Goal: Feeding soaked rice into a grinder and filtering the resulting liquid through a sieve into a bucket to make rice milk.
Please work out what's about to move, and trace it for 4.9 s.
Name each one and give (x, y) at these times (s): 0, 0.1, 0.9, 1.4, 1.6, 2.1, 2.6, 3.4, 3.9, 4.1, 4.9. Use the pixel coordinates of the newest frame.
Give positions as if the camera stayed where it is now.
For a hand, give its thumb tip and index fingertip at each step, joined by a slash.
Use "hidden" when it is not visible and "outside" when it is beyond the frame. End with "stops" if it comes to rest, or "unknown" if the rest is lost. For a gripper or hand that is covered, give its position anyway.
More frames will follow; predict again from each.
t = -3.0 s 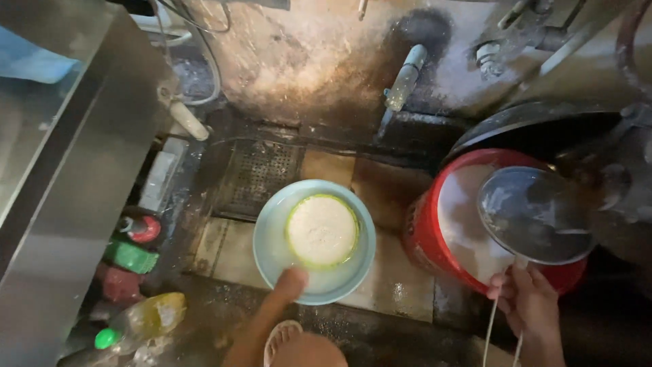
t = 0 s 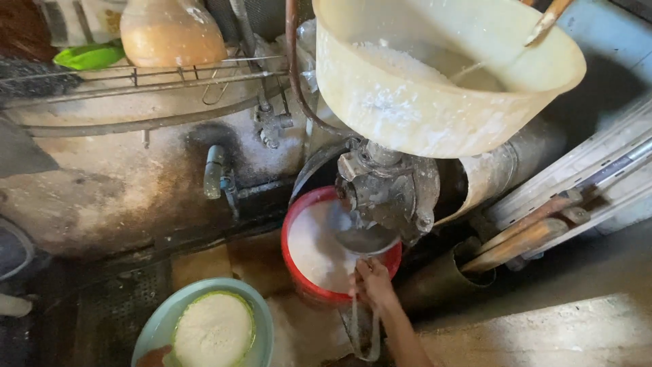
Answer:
metal mesh sieve with wire handle: (368, 241) (358, 234) (354, 224) (366, 238) (361, 238) (363, 236) (361, 234) (368, 239) (369, 239) (355, 235) (363, 236)
right hand: (358, 259)/(360, 270) (358, 258)/(359, 267) (348, 246)/(349, 255) (357, 262)/(360, 271) (357, 264)/(357, 274) (360, 259)/(355, 271) (359, 258)/(353, 269) (359, 265)/(357, 274) (361, 262)/(355, 277) (358, 264)/(353, 278) (355, 260)/(349, 271)

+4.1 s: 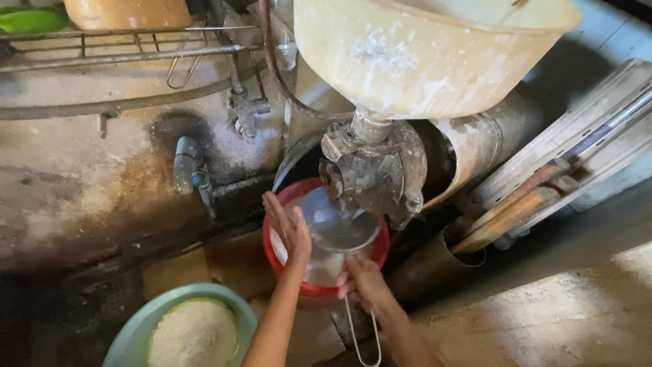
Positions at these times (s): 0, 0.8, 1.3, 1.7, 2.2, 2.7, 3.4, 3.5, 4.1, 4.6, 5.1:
metal mesh sieve with wire handle: (341, 224) (350, 225) (353, 228) (335, 224) (331, 222) (334, 225) (338, 230) (355, 229) (332, 225) stops

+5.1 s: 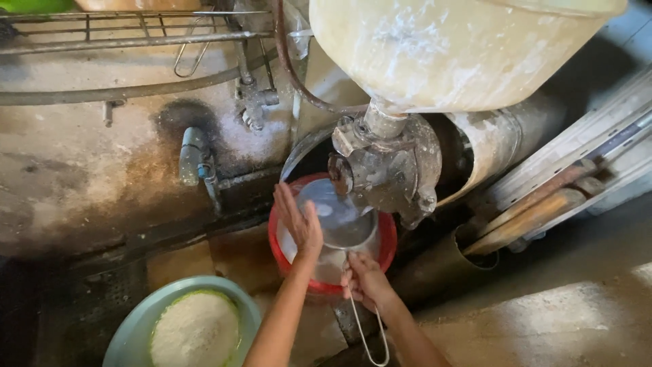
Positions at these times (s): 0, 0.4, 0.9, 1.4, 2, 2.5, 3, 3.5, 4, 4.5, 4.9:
metal mesh sieve with wire handle: (337, 219) (353, 213) (351, 221) (343, 226) (347, 225) (353, 221) (350, 220) (349, 219) (353, 220) (353, 220) (340, 223)
left hand: (307, 200)/(282, 182) (299, 200)/(272, 183) (295, 199)/(277, 183) (286, 196)/(271, 182) (292, 197)/(279, 183) (296, 199)/(279, 185) (298, 199)/(280, 185) (298, 200)/(278, 186) (299, 200)/(279, 185) (302, 200)/(280, 185) (304, 201)/(283, 186)
right hand: (351, 251)/(348, 266) (341, 239)/(342, 247) (345, 254)/(347, 261) (353, 253)/(351, 270) (355, 253)/(354, 267) (355, 246)/(351, 260) (353, 248)/(350, 263) stops

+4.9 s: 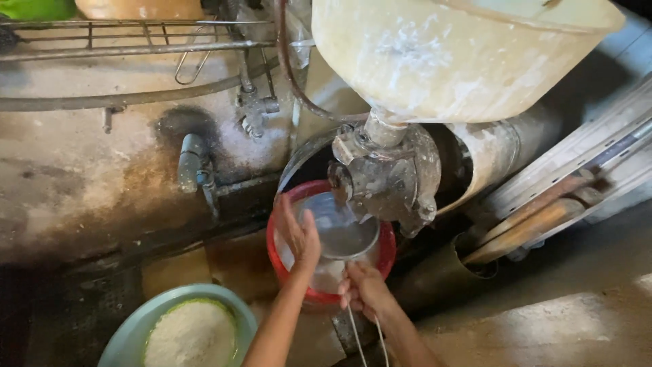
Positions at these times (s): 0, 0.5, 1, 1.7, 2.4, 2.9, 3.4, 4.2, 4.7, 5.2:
left hand: (304, 209)/(283, 193) (303, 209)/(282, 193) (302, 209)/(282, 194) (305, 209)/(286, 195) (293, 209)/(275, 191) (299, 233)/(283, 225) (314, 235)/(296, 236) (320, 239)/(301, 237) (314, 237)/(298, 237) (313, 231)/(294, 212)
right hand: (351, 260)/(348, 273) (349, 261)/(346, 275) (347, 257)/(344, 273) (343, 260)/(339, 275) (351, 256)/(349, 269) (347, 248)/(343, 261) (338, 258)/(334, 270) (340, 261)/(340, 276) (342, 262)/(341, 276) (347, 263)/(346, 273)

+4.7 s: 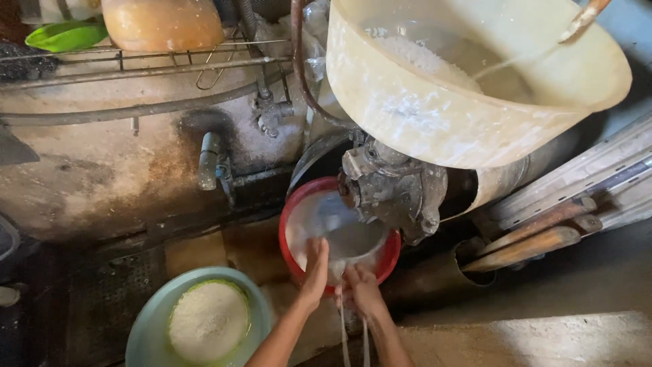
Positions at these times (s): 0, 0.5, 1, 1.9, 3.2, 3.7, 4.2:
left hand: (322, 241)/(307, 237) (322, 232)/(305, 212) (338, 224)/(338, 210) (333, 227)/(335, 229) (480, 10)/(499, 14) (505, 58)/(508, 38) (490, 65)/(498, 45)

